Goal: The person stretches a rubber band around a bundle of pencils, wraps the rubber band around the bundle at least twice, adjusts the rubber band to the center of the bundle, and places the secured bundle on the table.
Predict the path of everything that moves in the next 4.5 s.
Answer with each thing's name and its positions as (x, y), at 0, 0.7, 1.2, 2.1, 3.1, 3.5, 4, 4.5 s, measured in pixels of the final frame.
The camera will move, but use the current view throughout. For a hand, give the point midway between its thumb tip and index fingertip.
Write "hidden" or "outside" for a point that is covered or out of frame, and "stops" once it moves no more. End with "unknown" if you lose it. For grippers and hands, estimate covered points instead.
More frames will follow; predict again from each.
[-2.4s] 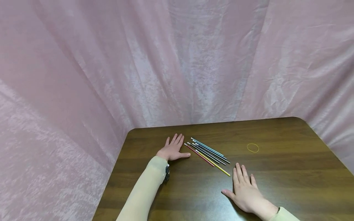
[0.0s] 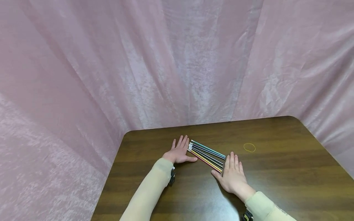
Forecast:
left hand: (191, 148) (193, 148) (198, 149) (199, 155) (197, 158) (197, 159) (197, 156) (199, 155)
right hand: (219, 163) (215, 158) (214, 157) (210, 161) (209, 164) (210, 162) (211, 159) (213, 156)

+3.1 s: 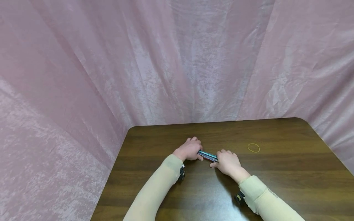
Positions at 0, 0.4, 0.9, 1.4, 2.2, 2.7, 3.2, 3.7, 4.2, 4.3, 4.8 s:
bundle of colored pencils: (207, 156) (206, 156) (207, 153) (208, 151) (209, 151) (209, 151) (205, 150) stops
left hand: (200, 156) (200, 157) (201, 154) (202, 153) (203, 151) (200, 151) (195, 152) stops
right hand: (212, 163) (213, 161) (215, 158) (216, 155) (218, 156) (218, 156) (221, 153) stops

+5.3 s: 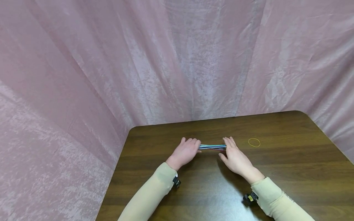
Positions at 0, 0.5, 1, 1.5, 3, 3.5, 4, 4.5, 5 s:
left hand: (197, 149) (196, 148) (197, 148) (198, 148) (198, 144) (199, 143) (197, 142) (195, 143) (199, 145)

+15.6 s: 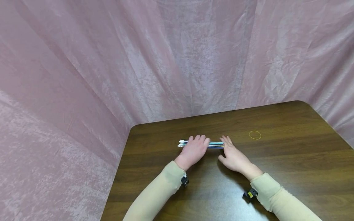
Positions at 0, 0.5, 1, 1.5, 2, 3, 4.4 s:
bundle of colored pencils: (201, 144) (201, 145) (191, 143) (189, 142) (191, 142) (196, 142) (188, 137)
yellow rubber band: (255, 135) (255, 135) (255, 135) (253, 135) (244, 134) (215, 142) (202, 142)
left hand: (203, 143) (202, 144) (193, 142) (190, 140) (192, 139) (198, 140) (189, 136)
right hand: (219, 146) (220, 146) (244, 134) (252, 138) (243, 135) (213, 142) (204, 139)

